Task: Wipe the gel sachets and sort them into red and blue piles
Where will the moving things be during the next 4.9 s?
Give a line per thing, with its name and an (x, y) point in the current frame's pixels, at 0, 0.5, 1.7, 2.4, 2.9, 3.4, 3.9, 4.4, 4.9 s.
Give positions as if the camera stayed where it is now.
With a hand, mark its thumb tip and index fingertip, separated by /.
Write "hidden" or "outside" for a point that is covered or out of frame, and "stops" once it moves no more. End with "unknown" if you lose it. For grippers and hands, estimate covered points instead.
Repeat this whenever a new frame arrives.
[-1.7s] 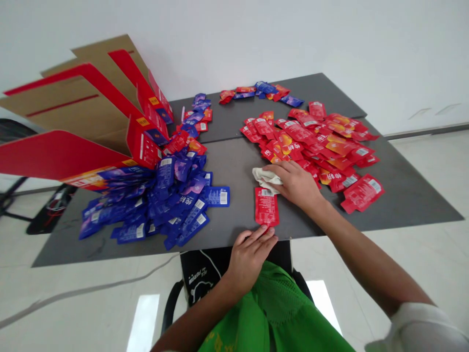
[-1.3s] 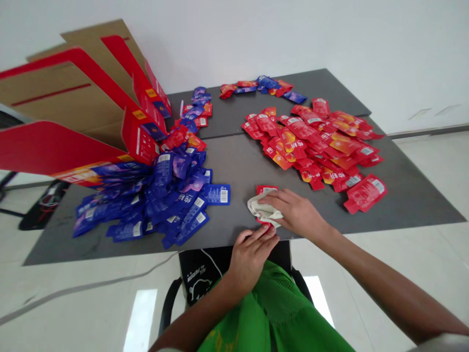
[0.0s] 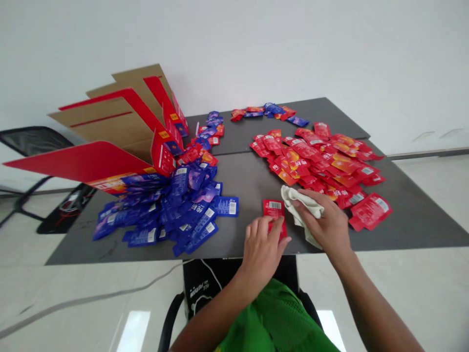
white cloth: (302, 208) (320, 224) (321, 222) (318, 223) (329, 266) (343, 282) (341, 281) (344, 283) (358, 296)
red gel sachet: (275, 217) (273, 213) (225, 218) (237, 209) (318, 206) (394, 212) (383, 212) (383, 215) (384, 218)
left hand: (289, 238)/(282, 220) (284, 225)/(275, 219) (222, 211)/(223, 228) (232, 204)/(231, 221) (307, 199)/(298, 216) (386, 209)/(369, 215) (368, 207)/(351, 210) (376, 212)/(353, 215) (375, 215)/(359, 220)
right hand: (297, 205)/(298, 192) (314, 213)/(317, 205) (314, 213)/(317, 206) (312, 215)/(314, 207) (326, 271)/(310, 254) (348, 296)/(319, 271) (347, 294)/(318, 270) (352, 296)/(321, 274) (373, 316)/(337, 289)

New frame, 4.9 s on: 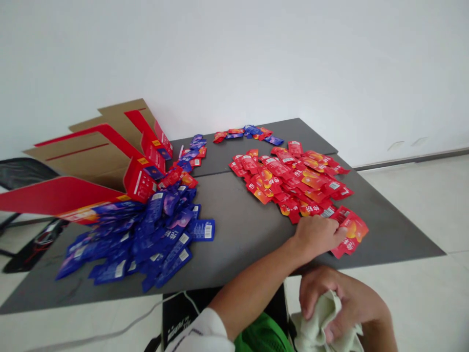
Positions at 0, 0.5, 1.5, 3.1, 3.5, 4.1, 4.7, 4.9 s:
white cloth: (322, 325) (363, 322) (341, 303) hidden hidden (280, 261) (284, 252) (286, 249)
red gel sachet: (350, 233) (356, 227) (367, 235) stops
red gel sachet: (220, 136) (220, 136) (220, 136) hidden (221, 129) (261, 149) (236, 242) (242, 246)
left hand: (344, 229)/(333, 235) (351, 222)/(341, 227) (338, 198)/(333, 211) (228, 134)/(223, 132) (227, 129)/(221, 127) (253, 151)/(257, 163) (229, 241)/(227, 248) (234, 245)/(234, 250)
right hand: (334, 349)/(305, 319) (372, 331)/(350, 311) (339, 303)/(331, 290) unknown

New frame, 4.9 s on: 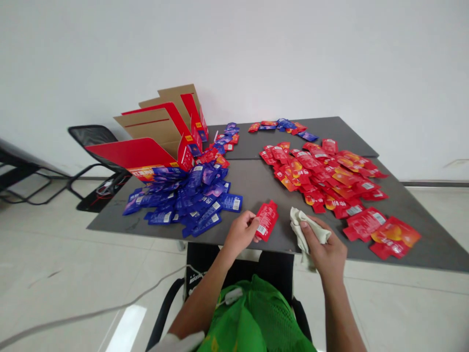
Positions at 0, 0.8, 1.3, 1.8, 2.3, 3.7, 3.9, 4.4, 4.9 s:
white cloth: (307, 231) (295, 225) (276, 209) (273, 218) (267, 235) (311, 225) (316, 228) stops
red gel sachet: (266, 221) (271, 229) (272, 229) (271, 232) (274, 222) (275, 226) (277, 228) (277, 205) (276, 219)
left hand: (259, 219)/(258, 224) (273, 258)/(278, 251) (263, 257)/(273, 252) (263, 255)/(273, 252) (265, 255)/(272, 255) (280, 217)/(271, 203) (283, 221)/(273, 205) (284, 208)/(288, 208) (275, 255)/(278, 242)
right hand: (303, 224)/(307, 218) (291, 225)/(292, 213) (278, 212)/(274, 201) (274, 225)/(268, 214) (273, 241)/(264, 230) (306, 218)/(313, 212) (312, 221)/(320, 216) (313, 220)/(321, 216) (311, 216)/(318, 211)

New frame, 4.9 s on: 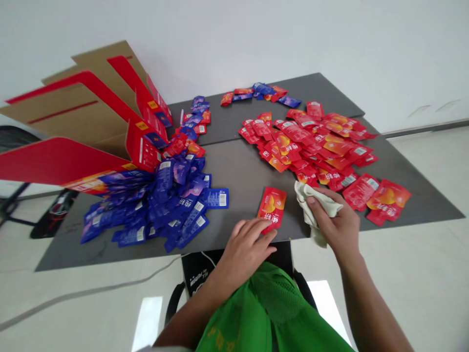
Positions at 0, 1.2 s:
white cloth: (314, 208) (273, 188)
right hand: (309, 199)/(314, 190) (275, 192)/(270, 181)

